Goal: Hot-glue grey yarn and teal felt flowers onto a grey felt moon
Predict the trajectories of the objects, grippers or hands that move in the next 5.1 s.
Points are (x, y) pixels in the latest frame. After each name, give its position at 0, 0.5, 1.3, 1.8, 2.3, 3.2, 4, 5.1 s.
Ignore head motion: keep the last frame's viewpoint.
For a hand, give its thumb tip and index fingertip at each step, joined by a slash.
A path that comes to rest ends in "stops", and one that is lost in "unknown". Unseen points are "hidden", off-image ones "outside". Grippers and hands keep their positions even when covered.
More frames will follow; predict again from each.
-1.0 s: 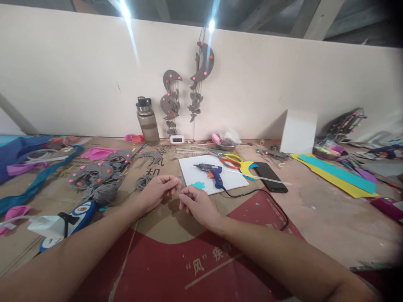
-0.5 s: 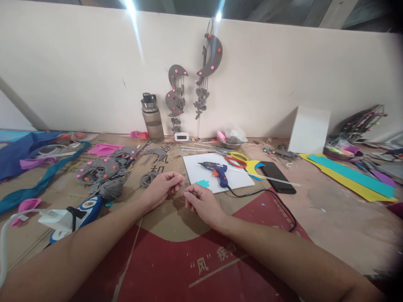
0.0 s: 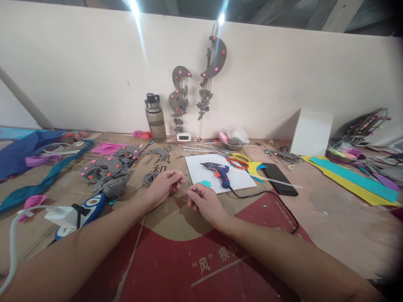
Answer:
grey yarn strand: (186, 188) (188, 187) (185, 187) (165, 197) (154, 240) (163, 238) stops
left hand: (182, 173)/(183, 180) (186, 176)/(188, 184) (185, 175)/(184, 179) (159, 154)/(158, 156) (167, 158)/(165, 161) (180, 179)/(180, 169) (196, 191)/(192, 194) (194, 184)/(193, 189)
right hand: (188, 191)/(188, 196) (190, 188)/(190, 193) (185, 196)/(184, 201) (176, 241)/(160, 227) outside/(163, 288) (182, 209)/(179, 209) (194, 190)/(196, 199) (196, 183)/(194, 196)

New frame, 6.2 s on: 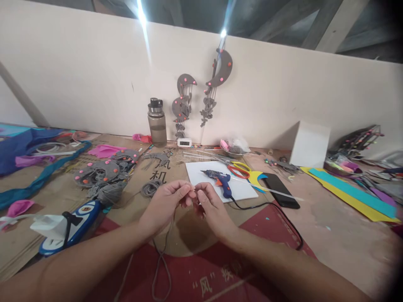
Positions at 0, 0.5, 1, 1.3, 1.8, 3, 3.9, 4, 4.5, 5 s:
teal felt flower: (204, 195) (204, 195) (204, 195) (204, 195) (204, 194) (194, 194) (192, 194) (191, 193) (180, 191) (189, 200)
left hand: (192, 187)/(195, 195) (199, 199)/(194, 200) (196, 191)/(192, 201) (192, 187)/(191, 196) (196, 193)/(192, 201) (192, 191)/(191, 195) (195, 193)/(192, 195) (192, 189)/(189, 191) (186, 184)/(187, 182) (193, 191)/(194, 193)
right hand: (200, 189)/(195, 193) (196, 197)/(193, 194) (212, 182)/(204, 184) (209, 186)/(207, 181) (209, 193)/(209, 189) (201, 189)/(199, 196) (196, 196)/(197, 204) (197, 195)/(196, 202) (198, 192)/(198, 196) (202, 190)/(201, 191)

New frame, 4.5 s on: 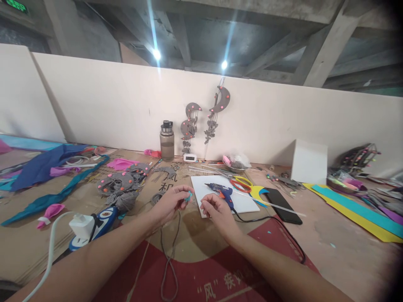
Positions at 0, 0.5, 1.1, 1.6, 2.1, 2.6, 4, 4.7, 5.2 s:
teal felt flower: (188, 197) (196, 204) (193, 214) (193, 211) (192, 212) (195, 216) (165, 184) (180, 197) (184, 199)
left hand: (193, 193)/(193, 192) (199, 200)/(199, 202) (202, 207)/(201, 208) (204, 207)/(200, 208) (203, 208)/(198, 209) (207, 213)/(201, 215) (177, 180)/(175, 176) (189, 193)/(186, 194) (191, 196)/(189, 198)
right hand: (203, 201)/(203, 205) (206, 199)/(205, 201) (203, 202)/(203, 204) (203, 205)/(201, 206) (202, 205)/(200, 206) (208, 198)/(202, 201) (184, 198)/(182, 199) (195, 192)/(194, 188) (192, 191)/(193, 189)

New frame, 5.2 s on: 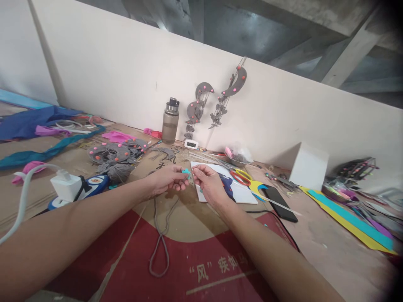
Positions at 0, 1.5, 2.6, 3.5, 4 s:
grey yarn strand: (161, 235) (162, 235) (157, 228) (155, 230) (154, 219)
teal felt flower: (187, 174) (189, 178) (183, 164) (182, 169) (183, 168)
blue hot glue gun: (227, 184) (227, 184) (222, 180) (210, 166) (213, 166)
left hand: (192, 176)/(189, 178) (191, 176)/(189, 182) (186, 162)/(182, 165) (186, 167)/(180, 169) (186, 169)/(182, 170)
right hand: (195, 170)/(195, 170) (193, 177)/(191, 176) (223, 187)/(229, 189) (205, 178)/(207, 172) (210, 177)/(211, 170)

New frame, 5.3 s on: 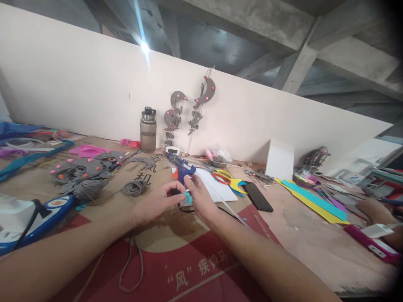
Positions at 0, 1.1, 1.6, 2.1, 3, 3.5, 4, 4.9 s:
teal felt flower: (187, 198) (191, 202) (172, 177) (167, 175) (166, 177) stops
blue hot glue gun: hidden (183, 170) (207, 165) (191, 174) (188, 179) stops
left hand: (186, 194)/(184, 196) (190, 199)/(187, 202) (171, 176)/(169, 182) (167, 175)/(164, 178) stops

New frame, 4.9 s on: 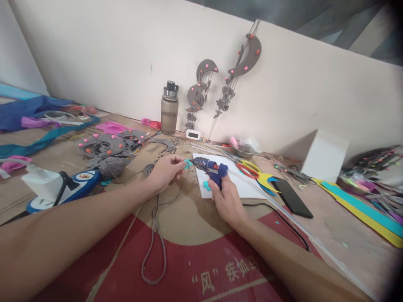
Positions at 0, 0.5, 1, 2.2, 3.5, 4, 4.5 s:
grey yarn strand: (155, 228) (155, 227) (155, 227) (155, 227) (173, 231) stops
teal felt flower: (188, 164) (188, 164) (188, 164) (188, 165) (199, 174) stops
blue hot glue gun: (213, 169) (214, 168) (214, 168) (227, 165) (225, 167) stops
left hand: (190, 163)/(185, 165) (190, 163)/(185, 165) (189, 163)/(185, 165) (190, 164)/(185, 166) (201, 173)/(196, 176) (201, 177)/(199, 177) (203, 177)/(201, 179)
right hand: (211, 180)/(210, 175) (211, 179)/(209, 175) (212, 179)/(210, 175) (226, 167)/(227, 171) (208, 174)/(205, 174) (207, 176)/(204, 178) (209, 176)/(207, 179)

